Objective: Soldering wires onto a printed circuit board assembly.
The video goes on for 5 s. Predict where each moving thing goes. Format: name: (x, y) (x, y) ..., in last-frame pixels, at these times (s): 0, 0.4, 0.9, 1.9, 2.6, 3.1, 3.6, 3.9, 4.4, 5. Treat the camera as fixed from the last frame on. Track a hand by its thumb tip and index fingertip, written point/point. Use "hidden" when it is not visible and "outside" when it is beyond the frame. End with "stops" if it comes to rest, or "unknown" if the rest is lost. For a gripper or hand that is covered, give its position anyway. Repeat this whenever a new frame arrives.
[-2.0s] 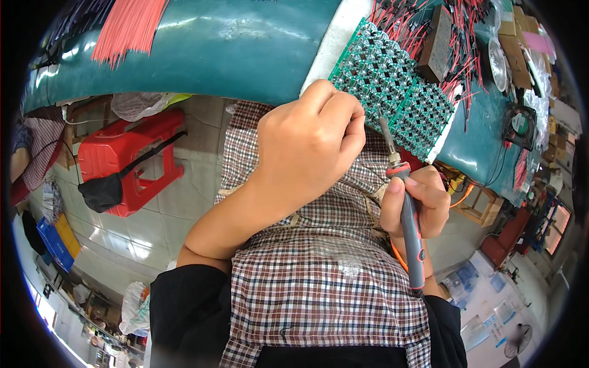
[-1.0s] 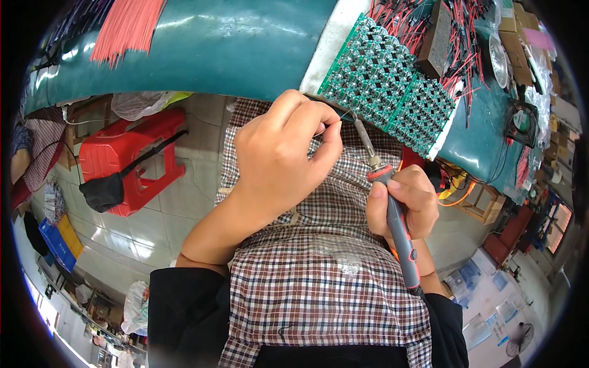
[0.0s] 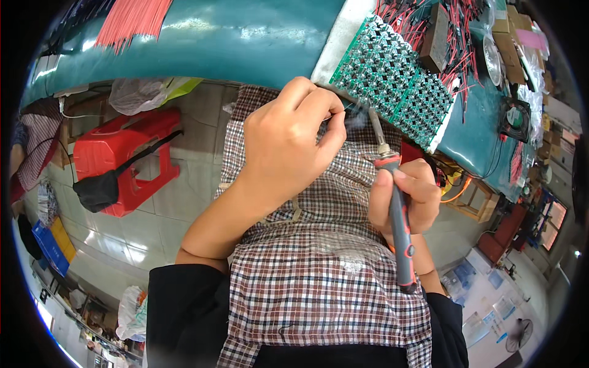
gray and red soldering iron: (396, 201) (388, 187) (380, 183) (387, 185) (370, 178) (393, 178) (398, 183) (396, 179) stops
thin solder wire: (345, 109) (339, 96) (338, 93) (334, 88) (334, 87) (334, 90) (342, 95) (339, 94) (339, 97) (341, 99)
left hand: (335, 117)/(331, 116) (328, 101)/(328, 98) unknown
right hand: (369, 169)/(394, 172) (364, 157)/(388, 165) (356, 156)/(380, 160) (364, 161)/(390, 166) (345, 150)/(368, 152) (362, 153)/(394, 152) (375, 161)/(400, 165) (370, 158)/(395, 159) stops

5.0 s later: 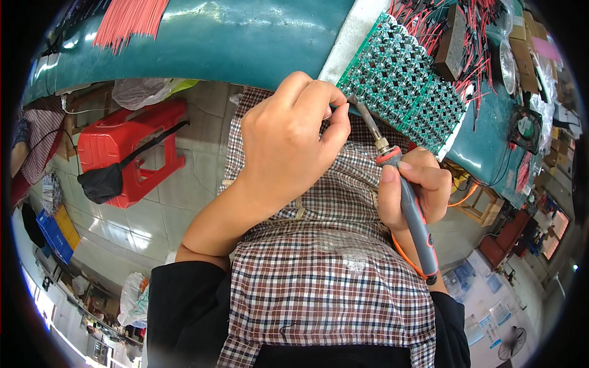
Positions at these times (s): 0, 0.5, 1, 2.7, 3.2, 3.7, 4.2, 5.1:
gray and red soldering iron: (404, 189) (416, 193) (413, 178) (420, 174) (461, 171) (443, 157) stops
thin solder wire: (349, 102) (344, 101) (352, 88) (355, 88) (359, 75) stops
left hand: (336, 106)/(337, 104) (334, 103)/(335, 102) (338, 97)/(334, 95) (341, 96)/(337, 94) (344, 78)/(344, 76) (343, 82)/(341, 80) (344, 84)/(342, 81) (348, 80)/(347, 75)
right hand: (379, 164)/(404, 168) (391, 172)/(421, 177) (386, 153)/(414, 159) (390, 150)/(421, 155) (434, 144)/(463, 149) (416, 129)/(443, 138) (413, 125)/(439, 133) (413, 128)/(441, 138)

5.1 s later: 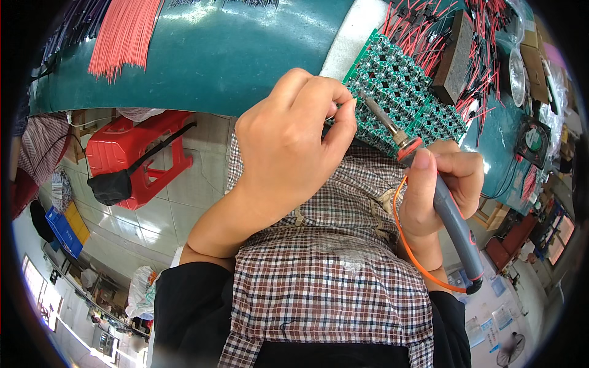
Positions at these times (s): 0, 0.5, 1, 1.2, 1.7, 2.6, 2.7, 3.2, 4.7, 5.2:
gray and red soldering iron: (433, 181) (437, 181) (455, 183) (452, 175) (448, 169) (451, 170) (452, 171) (474, 169) (464, 164) (477, 157)
thin solder wire: (356, 98) (360, 96) (356, 89) (361, 80) (362, 78) (367, 81) (367, 81) (365, 72) (375, 69) (376, 69)
left hand: (344, 101)/(342, 99) (346, 100)/(346, 98) (341, 92)/(344, 90) (347, 85)/(348, 82) (347, 83)/(347, 80) (352, 84)/(353, 83) (353, 85)/(353, 83) (350, 76)/(352, 72) (361, 72)/(361, 68) (362, 73)/(360, 69)
right hand: (407, 154)/(435, 165) (412, 150)/(436, 161) (440, 145)/(454, 163) (430, 138)/(451, 153) (422, 133)/(446, 146) (426, 134)/(450, 148) (426, 134)/(450, 147) (454, 126)/(470, 149) (449, 119)/(460, 145) (452, 109)/(473, 131)

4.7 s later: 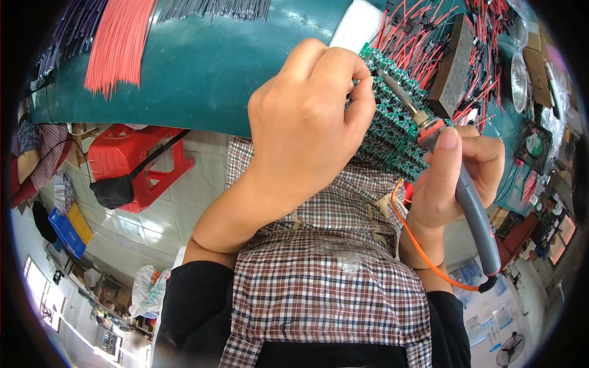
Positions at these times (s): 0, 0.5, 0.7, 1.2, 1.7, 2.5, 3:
gray and red soldering iron: (457, 169) (471, 162) (491, 155) (491, 138) (491, 153) (486, 162) (481, 163)
thin solder wire: (373, 76) (374, 77) (377, 77) (378, 75) (370, 83) (383, 90) (381, 93)
left hand: (359, 80)/(359, 76) (361, 80)/(358, 77) (362, 79)/(360, 76) (364, 79)/(362, 76) (354, 85)/(355, 83) (364, 92)/(368, 90) (362, 95)/(366, 93)
right hand: (444, 126)/(454, 150) (447, 116)/(467, 137) (471, 108)/(484, 136) (466, 86)/(477, 111) (469, 97)/(480, 124) (470, 117)/(480, 144) (464, 115)/(475, 142)

